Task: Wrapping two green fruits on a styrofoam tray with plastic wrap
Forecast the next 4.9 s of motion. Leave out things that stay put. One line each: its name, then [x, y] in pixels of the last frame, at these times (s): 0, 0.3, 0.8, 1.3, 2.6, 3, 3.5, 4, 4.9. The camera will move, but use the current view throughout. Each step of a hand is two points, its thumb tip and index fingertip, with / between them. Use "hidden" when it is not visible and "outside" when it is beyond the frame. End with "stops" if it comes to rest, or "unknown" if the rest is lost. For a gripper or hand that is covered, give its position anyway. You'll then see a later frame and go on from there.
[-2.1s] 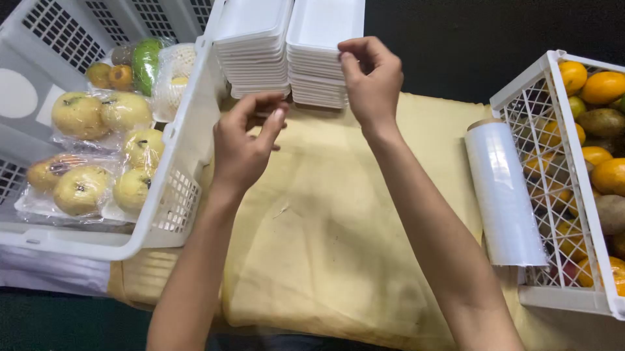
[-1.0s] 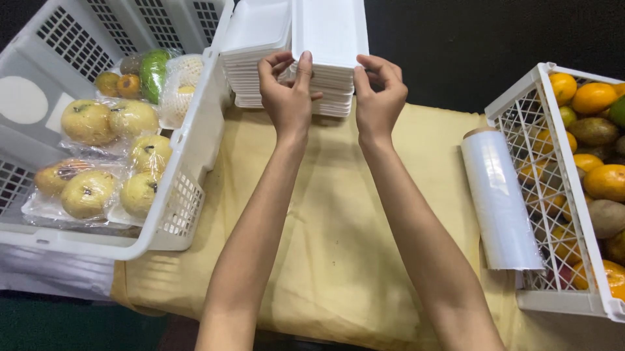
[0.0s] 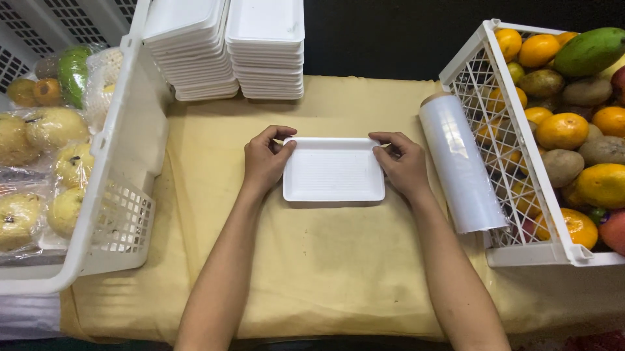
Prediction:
left hand: [292, 144]/[294, 133] [294, 145]/[295, 134] [293, 147]/[295, 138] [294, 146]/[295, 136] [292, 143]/[292, 135] [292, 141]/[292, 133] [292, 140]/[292, 133] [297, 133]/[304, 128] [529, 200]/[546, 166]
right hand: [375, 149]/[372, 135] [378, 151]/[374, 137] [378, 151]/[374, 137] [378, 150]/[374, 136] [381, 147]/[379, 138] [382, 145]/[380, 136] [382, 144]/[380, 135] [410, 130]/[402, 123] outside

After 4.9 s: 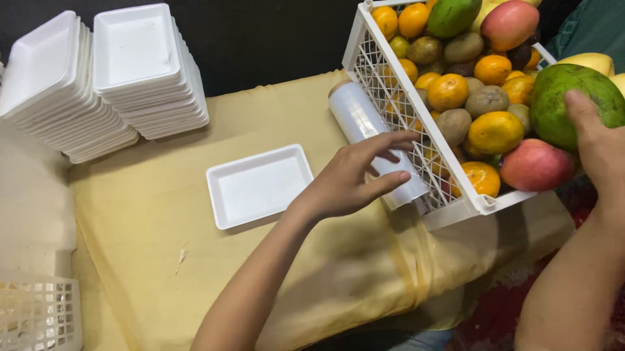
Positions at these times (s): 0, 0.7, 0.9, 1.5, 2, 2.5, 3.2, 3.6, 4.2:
dark-speckled green mango: [576, 105] [582, 85] [542, 88] [249, 162] [236, 185] [237, 192] [241, 194] [243, 200] [243, 200]
left hand: [406, 176]/[415, 139] [446, 152]/[450, 123] [459, 141]/[449, 92] [247, 178]/[203, 138] [194, 172]/[190, 149] [204, 174]/[208, 156] [206, 180]/[195, 157] [247, 183]/[249, 159] [388, 134]/[373, 97]
right hand: [572, 93]/[600, 103] [555, 111]/outside [512, 119]/outside [246, 215]/[262, 133] [237, 215]/[239, 152] [237, 220]/[235, 159] [380, 180]/[373, 115] [533, 18]/outside [435, 32]/outside

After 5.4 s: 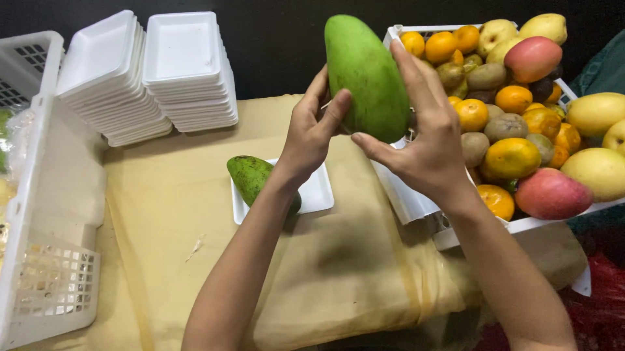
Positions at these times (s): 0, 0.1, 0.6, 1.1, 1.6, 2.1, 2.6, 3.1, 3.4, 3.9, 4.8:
smooth green mango: [367, 78] [352, 90] [311, 148] [302, 169] [298, 175] [303, 179] [301, 176] [304, 181] stops
roll of plastic wrap: [397, 164] [397, 164] [397, 164] [397, 164] [397, 164] [397, 164] [397, 164] [397, 164] [388, 157] [377, 163] [328, 102]
left hand: [345, 94]/[338, 59] [331, 105]/[328, 69] [285, 174]/[251, 149] [276, 190]/[254, 151] [271, 189]/[252, 150] [254, 181]/[215, 147] [274, 194]/[232, 145] [247, 175]/[217, 142] [276, 183]/[267, 153] [345, 161]/[338, 133] [309, 128]/[299, 105]
right hand: [354, 132]/[396, 44] [334, 141]/[370, 55] [306, 180]/[319, 115] [301, 198]/[305, 139] [297, 200]/[302, 146] [329, 164]/[313, 145] [304, 203]/[304, 151] [356, 153]/[363, 120] [382, 161]/[393, 136] [387, 153]/[388, 144] [341, 98]/[343, 71]

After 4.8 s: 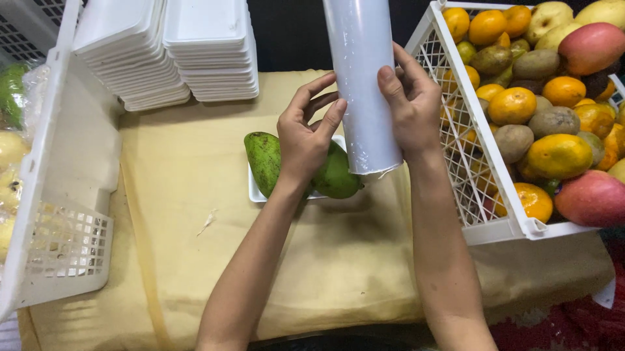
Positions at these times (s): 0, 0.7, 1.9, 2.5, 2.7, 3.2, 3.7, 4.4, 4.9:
roll of plastic wrap: [363, 78] [333, 72] [337, 74] [336, 73] [337, 74] [336, 75] [335, 75] [338, 67] [339, 64]
left hand: [344, 103]/[334, 77] [317, 88]/[310, 87] [319, 89]/[311, 82] [319, 89]/[310, 81] [318, 87]/[311, 81] [318, 89]/[309, 82] [316, 87]/[309, 80] [305, 89]/[310, 92] [311, 86]/[313, 92]
right hand: [384, 71]/[386, 43] [345, 69]/[349, 45] [348, 67]/[351, 44] [348, 67]/[351, 43] [347, 66]/[350, 43] [346, 65]/[349, 44] [344, 67]/[349, 44] [346, 64]/[360, 38] [350, 62]/[364, 33]

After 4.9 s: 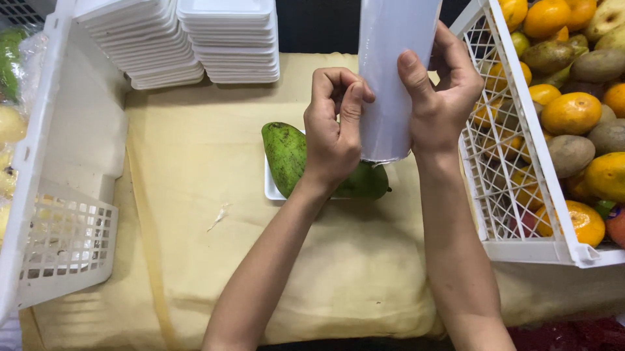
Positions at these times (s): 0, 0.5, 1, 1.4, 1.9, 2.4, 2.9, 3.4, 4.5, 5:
roll of plastic wrap: [394, 59] [391, 59] [403, 59] [409, 60] [416, 76] [427, 76] [423, 82] [404, 90] [438, 129] [447, 137]
left hand: [357, 84]/[357, 90] [368, 84]/[362, 88] [360, 80]/[346, 88] [359, 74]/[357, 59] [333, 71]/[353, 50] [314, 72]/[326, 19] [266, 80]/[266, 21] [222, 105]/[215, 52] [199, 133]/[195, 92] [178, 143]/[177, 106]
right hand: [407, 57]/[423, 20] [397, 66]/[424, 21] [390, 78]/outside [424, 58]/outside [415, 67]/[426, 16] [433, 74]/outside [442, 62]/outside [410, 84]/[438, 7] [426, 136]/[446, 74] [433, 127]/[468, 71]

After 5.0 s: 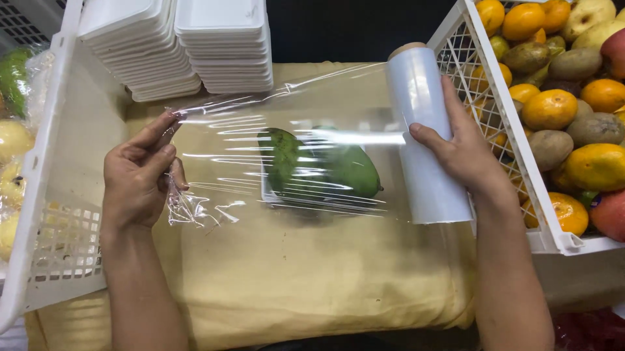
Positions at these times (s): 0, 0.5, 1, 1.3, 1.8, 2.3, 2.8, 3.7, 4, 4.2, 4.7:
white styrofoam tray: [313, 169] [313, 169] [313, 169] [313, 169] [313, 169] [313, 169] [317, 171] [326, 172] [327, 171] [327, 171] [322, 172]
dark-speckled green mango: [290, 167] [290, 167] [290, 167] [290, 167] [290, 167] [291, 169] [292, 168] [307, 164] [308, 161] [307, 162] [299, 168]
roll of plastic wrap: [428, 135] [428, 140] [422, 146] [421, 148] [421, 148] [418, 152] stops
left hand: [175, 149]/[173, 114] [172, 153]/[171, 120] [189, 156]/[194, 129] [208, 158]/[215, 139] [210, 149]/[211, 143] [295, 170]/[255, 146] [299, 169]/[256, 149] [313, 164]/[269, 123] [313, 151]/[275, 117] [320, 153]/[273, 118] [316, 162]/[282, 141]
right hand: [414, 126]/[445, 73] [417, 123]/[439, 80] [404, 130]/[425, 94] [415, 125]/[424, 101] [416, 129]/[428, 99] [407, 140]/[418, 104] [350, 160]/[364, 134] [361, 158]/[369, 139] stops

